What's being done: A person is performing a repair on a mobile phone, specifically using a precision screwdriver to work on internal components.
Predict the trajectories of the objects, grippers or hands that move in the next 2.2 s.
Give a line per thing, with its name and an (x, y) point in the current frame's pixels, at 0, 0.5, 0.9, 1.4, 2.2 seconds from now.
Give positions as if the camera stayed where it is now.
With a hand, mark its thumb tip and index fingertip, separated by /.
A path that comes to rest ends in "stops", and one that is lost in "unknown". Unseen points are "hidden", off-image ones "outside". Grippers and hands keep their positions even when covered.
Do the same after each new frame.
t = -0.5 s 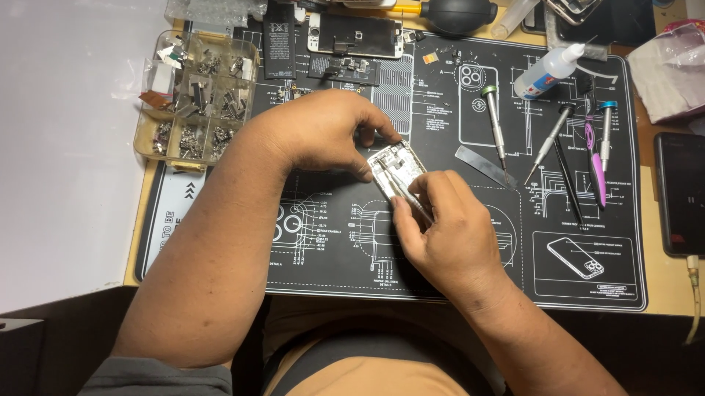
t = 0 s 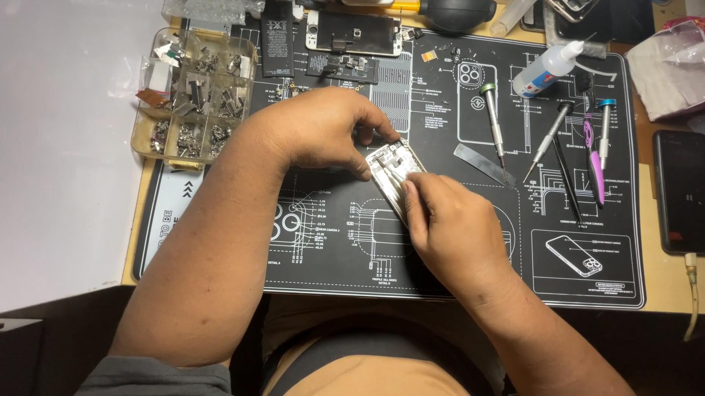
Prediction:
metal tweezers: (400, 189) (398, 187) (402, 189) (391, 182) (390, 178)
right hand: (410, 184)/(408, 186) (406, 190)/(411, 196) (403, 191)/(411, 188) (396, 190)/(404, 190) (398, 183)/(412, 199)

